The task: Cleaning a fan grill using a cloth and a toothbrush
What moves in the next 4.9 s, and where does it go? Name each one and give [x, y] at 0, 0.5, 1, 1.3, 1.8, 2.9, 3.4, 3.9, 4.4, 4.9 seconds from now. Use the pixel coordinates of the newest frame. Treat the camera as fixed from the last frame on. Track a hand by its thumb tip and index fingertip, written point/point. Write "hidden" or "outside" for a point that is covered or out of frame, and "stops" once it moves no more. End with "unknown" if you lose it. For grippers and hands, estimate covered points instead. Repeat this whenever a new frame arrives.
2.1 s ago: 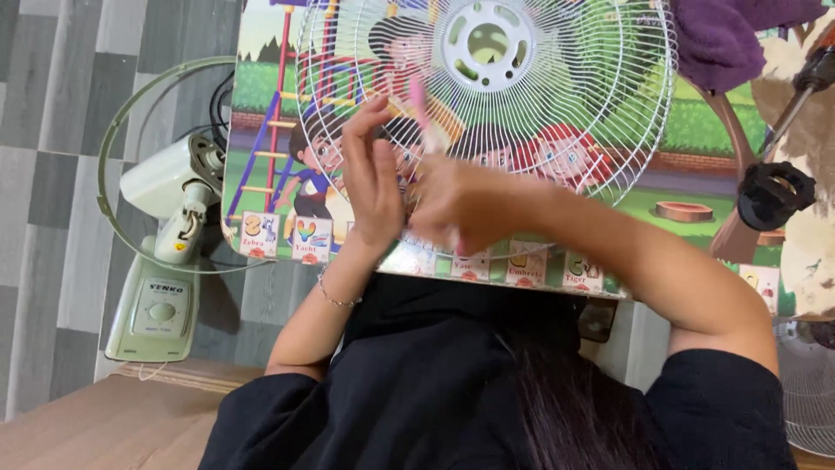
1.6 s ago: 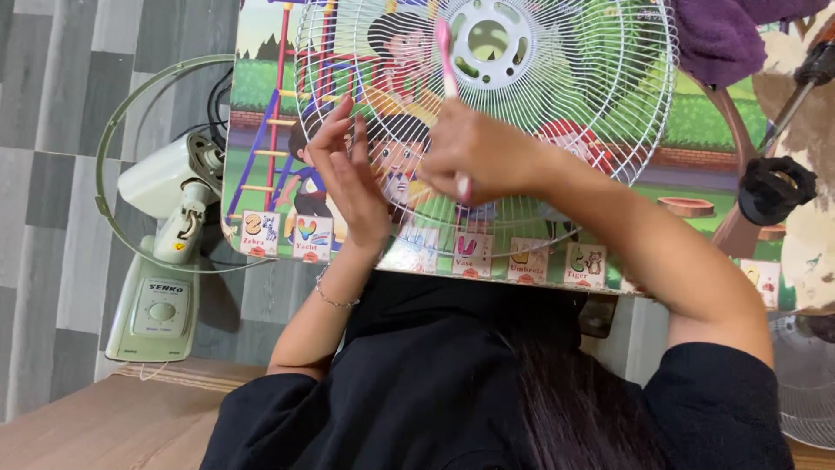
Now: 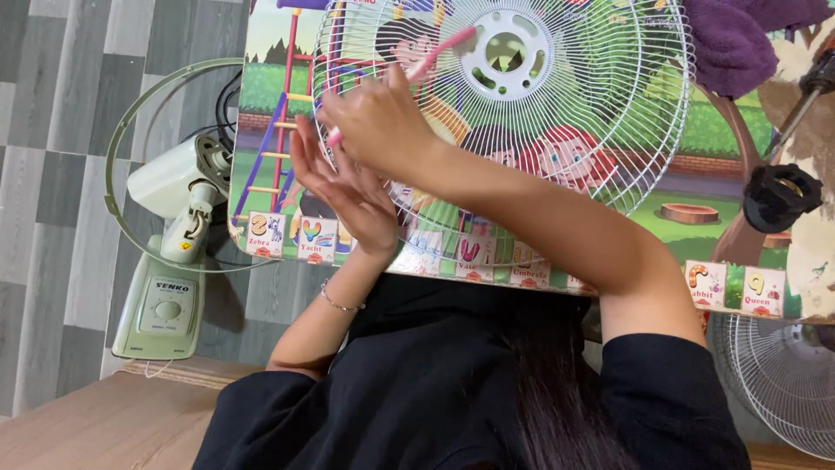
pink and white toothbrush: [402, 84] [375, 55] [355, 35] [400, 34] [364, 18] [428, 49] [451, 46] [461, 59] [460, 46] [481, 33]
left hand: [318, 185]/[295, 132] [315, 186]/[294, 133] [329, 186]/[313, 127] [352, 185]/[345, 125] [443, 166]/[452, 143] [465, 172]/[458, 136] [463, 170]/[456, 138] [460, 171]/[450, 138] [461, 170]/[453, 138] [461, 168]/[455, 133]
right hand: [337, 123]/[338, 115] [305, 99]/[321, 101] [308, 38]/[326, 37] [328, 59]/[330, 42] [365, 18]/[360, 20] [396, 53]/[421, 59] [394, 73]/[412, 82] [387, 89]/[403, 102] [415, 62]/[423, 65] [455, 21]/[465, 36]

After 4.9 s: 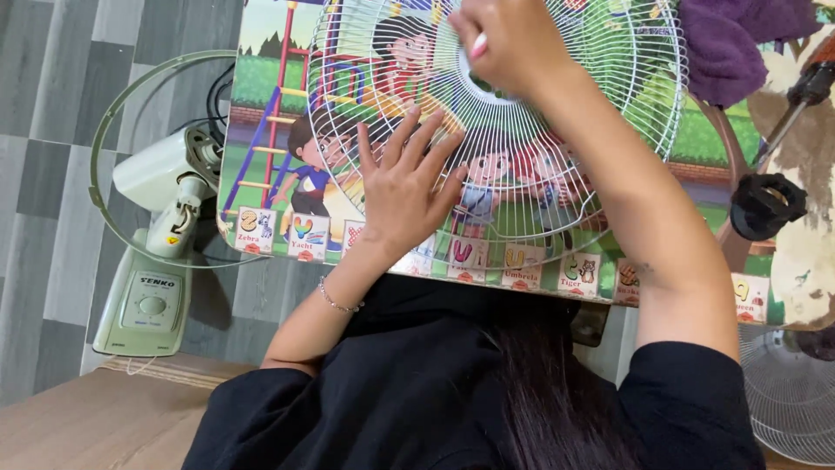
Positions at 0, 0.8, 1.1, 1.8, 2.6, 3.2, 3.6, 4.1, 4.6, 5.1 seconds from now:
pink and white toothbrush: [488, 34] [549, 42] [513, 93] [603, 88] [595, 167] [584, 162] [552, 122] [556, 123] [514, 159] [482, 203]
left hand: [465, 168]/[459, 132] [463, 167]/[458, 134] [457, 168]/[450, 140] [458, 168]/[459, 141] [460, 170]/[459, 139] [464, 170]/[458, 129] [459, 158]/[453, 122] [464, 162]/[456, 124] [458, 163]/[450, 110] [457, 151]/[420, 104]
right hand: [462, 21]/[471, 37] [501, 65]/[506, 77] [453, 134]/[460, 149] [523, 113]/[540, 125] [547, 211]/[558, 219] [554, 202]/[550, 206] [512, 155]/[533, 173] [532, 147]/[536, 163] [488, 197]/[489, 212] [441, 272]/[476, 266]

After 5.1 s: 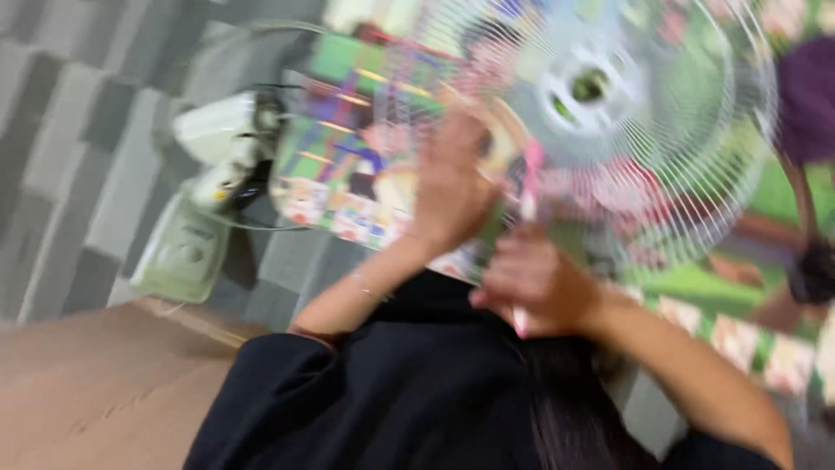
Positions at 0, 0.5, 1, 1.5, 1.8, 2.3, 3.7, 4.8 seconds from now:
pink and white toothbrush: [526, 235] [563, 182] [557, 192] [563, 139] [551, 174] [536, 202] [528, 109] [487, 251]
left hand: [506, 177]/[485, 125] [490, 183]/[489, 119] [507, 189]/[498, 128] [506, 178]/[502, 138] [506, 173]/[502, 139] [503, 174]/[499, 141] [390, 163]/[378, 96] [378, 173]/[378, 99]
right hand: [470, 291]/[503, 293] [521, 225]/[518, 239] [495, 235]/[515, 253] [523, 182]/[517, 193] [488, 224]/[509, 234] [470, 232]/[485, 246] [501, 114]/[498, 116] [460, 326]/[461, 326]

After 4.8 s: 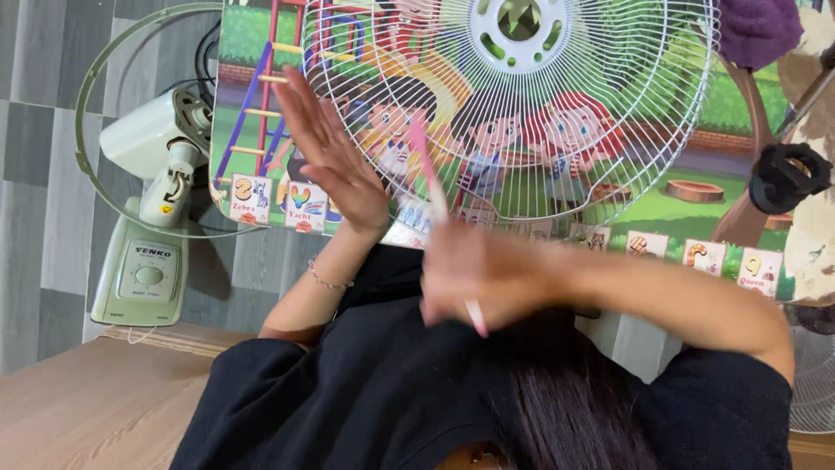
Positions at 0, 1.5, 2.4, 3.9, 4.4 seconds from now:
pink and white toothbrush: [444, 222] [528, 280] [504, 264] [479, 264] [482, 237]
left hand: [302, 169]/[281, 85] [459, 138]/[462, 97] [460, 147]/[460, 97] [408, 174]/[444, 127] outside/[550, 449]
right hand: [433, 307]/[433, 308] [512, 355]/[546, 358] [490, 337]/[525, 341] [462, 340]/[488, 336] [464, 301]/[497, 312]

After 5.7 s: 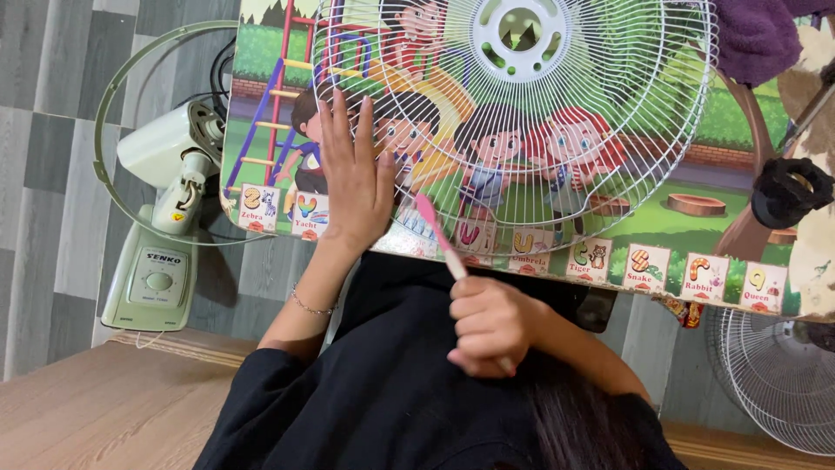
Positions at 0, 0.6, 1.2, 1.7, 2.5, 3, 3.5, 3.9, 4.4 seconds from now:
pink and white toothbrush: [462, 279] [460, 239] [467, 217] [457, 218] [443, 195] [415, 223] [429, 198] [419, 207] [439, 193]
left hand: [388, 151]/[370, 99] [392, 153]/[372, 101] [389, 175]/[367, 105] [395, 194]/[365, 104] [388, 194]/[365, 105] [393, 196]/[367, 106] [391, 194]/[365, 105] [381, 192]/[366, 107] [402, 184]/[365, 125]
right hand: [452, 352]/[477, 349] [438, 309]/[465, 306] [442, 278]/[471, 288] [446, 292]/[466, 289] [421, 261]/[438, 256] [403, 290]/[434, 284] [414, 266]/[441, 262] [404, 275]/[418, 269] [429, 258]/[448, 261]

